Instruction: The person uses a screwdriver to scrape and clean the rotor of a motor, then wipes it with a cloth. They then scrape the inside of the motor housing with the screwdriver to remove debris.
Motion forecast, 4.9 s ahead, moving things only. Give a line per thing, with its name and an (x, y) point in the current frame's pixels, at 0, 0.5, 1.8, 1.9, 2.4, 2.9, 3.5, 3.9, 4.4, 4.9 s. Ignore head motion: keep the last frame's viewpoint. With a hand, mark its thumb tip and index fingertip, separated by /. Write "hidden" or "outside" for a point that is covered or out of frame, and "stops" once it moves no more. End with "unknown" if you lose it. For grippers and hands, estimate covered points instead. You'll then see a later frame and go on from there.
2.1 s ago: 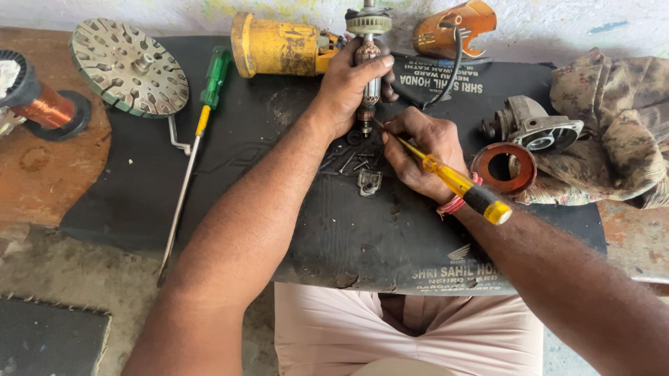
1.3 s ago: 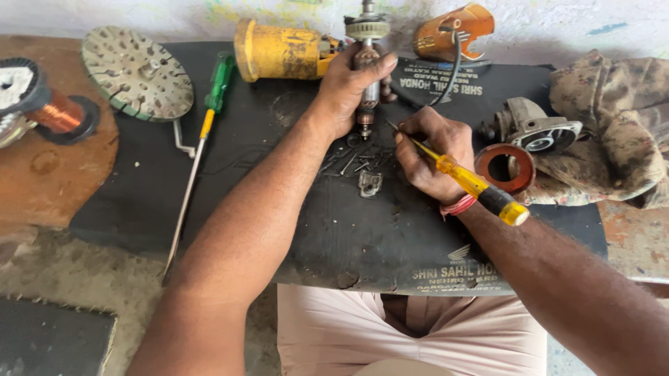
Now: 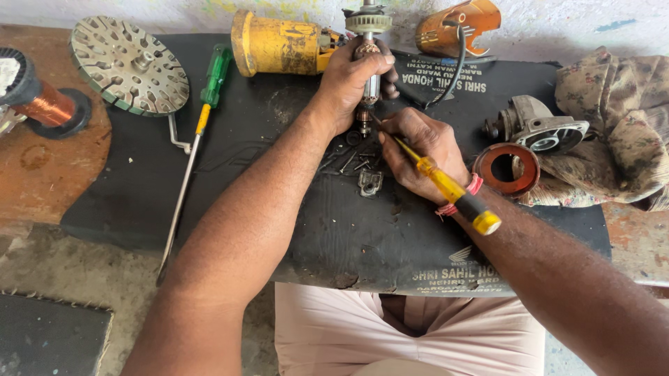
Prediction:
yellow-handled screwdriver: (437, 175) (457, 177) (448, 172) (445, 175) (449, 168) (454, 163) (451, 166) (453, 165) (477, 158) (467, 162)
right hand: (382, 137)/(387, 130) (391, 141)/(396, 135) (384, 135)/(392, 129) (384, 138)/(392, 131) (385, 134)/(395, 131) (385, 133)/(394, 128) (385, 135)/(395, 131) (388, 135)/(396, 132) (405, 133)/(411, 129) (400, 133)/(407, 128)

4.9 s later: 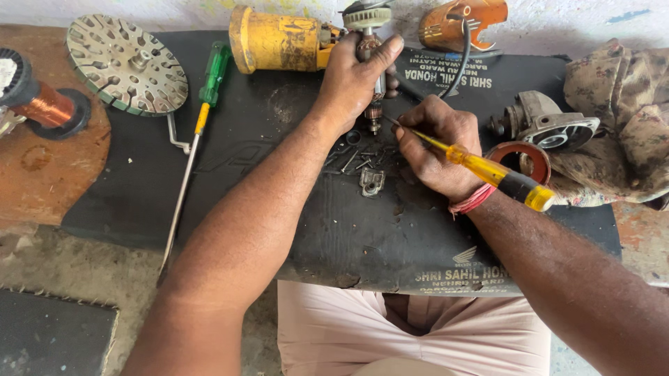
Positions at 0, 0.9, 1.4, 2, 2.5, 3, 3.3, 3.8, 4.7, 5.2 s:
yellow-handled screwdriver: (470, 162) (466, 164) (458, 161) (469, 161) (463, 166) (463, 157) (455, 165) (459, 161) (462, 168) (456, 169)
left hand: (398, 45)/(392, 49) (397, 45)/(391, 49) (395, 46)/(390, 50) (392, 44)/(388, 50) (392, 43)/(390, 47) (388, 44)/(386, 48) (389, 44)/(387, 50) (386, 43)/(383, 49) stops
right hand: (402, 132)/(409, 127) (398, 133)/(405, 128) (392, 126)/(401, 122) (404, 129)/(407, 125) (394, 131)/(401, 127) (390, 128)/(397, 122) (389, 129)/(398, 124) (385, 129)/(395, 125) (392, 134)/(399, 131) (391, 133)/(398, 128)

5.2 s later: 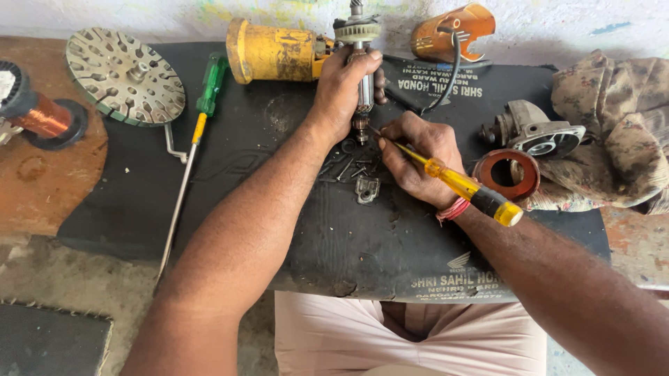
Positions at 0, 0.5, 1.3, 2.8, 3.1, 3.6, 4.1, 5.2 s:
yellow-handled screwdriver: (447, 176) (449, 173) (461, 177) (449, 179) (449, 176) (448, 177) (470, 171) (452, 174)
left hand: (376, 53)/(377, 57) (376, 56)/(377, 58) (374, 59)/(380, 59) (386, 65)/(386, 62) (386, 62)/(384, 62) (386, 62)/(382, 63) (378, 61)/(382, 58) (379, 62)/(382, 60)
right hand: (383, 142)/(390, 137) (384, 140)/(393, 135) (391, 145)/(396, 140) (384, 142)/(392, 138) (384, 141)/(394, 138) (382, 143)/(390, 140) (400, 141)/(405, 138) (386, 140)/(392, 137)

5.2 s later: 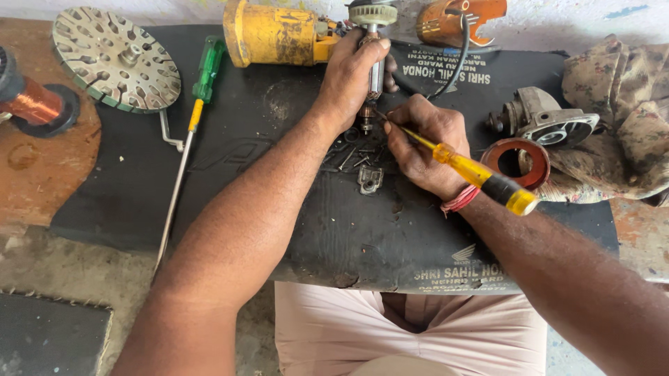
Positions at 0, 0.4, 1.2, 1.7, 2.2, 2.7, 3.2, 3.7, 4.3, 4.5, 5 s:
yellow-handled screwdriver: (458, 163) (457, 167) (460, 161) (511, 158) (452, 154) (474, 120) (476, 126) (474, 103) (516, 120) (490, 125) (478, 131)
left hand: (383, 45)/(385, 42) (383, 44)/(385, 44) (383, 41)/(387, 41) (375, 46)/(390, 49) (366, 43)/(387, 44) (365, 46)/(384, 44) (365, 45)/(384, 46) (363, 42)/(380, 42) (361, 40)/(384, 44) (363, 31)/(387, 45) (365, 36)/(384, 37)
right hand: (389, 127)/(396, 124) (388, 133)/(394, 127) (388, 133)/(395, 128) (440, 101)/(443, 92) (397, 108)/(408, 103) (399, 70)/(410, 80) (394, 80)/(401, 84) (394, 72)/(406, 79) (425, 74)/(427, 79) (408, 84)/(415, 84) (392, 101)/(398, 95)

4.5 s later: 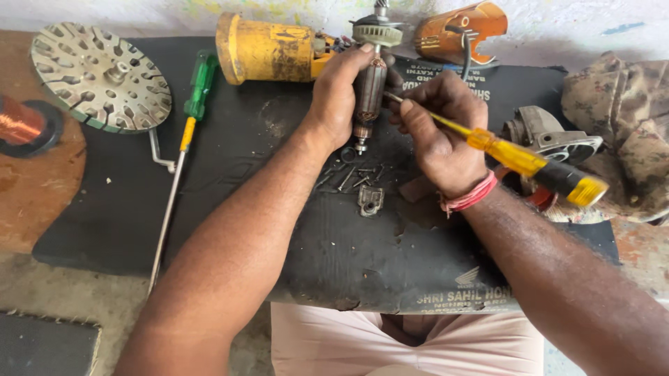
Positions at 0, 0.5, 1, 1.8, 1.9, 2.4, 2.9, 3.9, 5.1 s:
yellow-handled screwdriver: (498, 149) (485, 155) (474, 161) (472, 158) (475, 138) (523, 127) (516, 129) (486, 139) (510, 138)
left hand: (366, 49)/(390, 62) (368, 53)/(387, 54) (368, 56)/(388, 56) (376, 54)/(392, 59) (375, 51)/(391, 56) (380, 50)/(392, 55) (386, 54)/(394, 50) (382, 54)/(395, 58) (384, 57)/(397, 50)
right hand: (412, 105)/(420, 105) (396, 122)/(402, 116) (394, 110)/(400, 104) (393, 99)/(400, 98) (395, 94)/(404, 94) (411, 97)/(419, 98) (408, 114)/(414, 111) (391, 97)/(406, 101) (408, 118)/(422, 113)

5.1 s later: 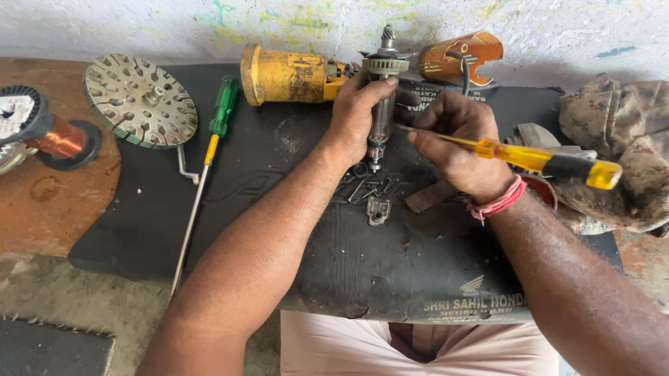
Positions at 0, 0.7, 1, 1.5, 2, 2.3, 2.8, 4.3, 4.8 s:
yellow-handled screwdriver: (505, 153) (500, 147) (498, 143) (480, 167) (463, 168) (464, 174) (550, 147) (462, 171) (445, 196)
right hand: (411, 135)/(424, 130) (409, 133)/(421, 139) (413, 115)/(421, 128) (402, 130)/(412, 136) (403, 118)/(416, 122) (403, 121)/(416, 125) (469, 89)/(465, 105) (405, 127)/(410, 114) (400, 137)/(405, 130)

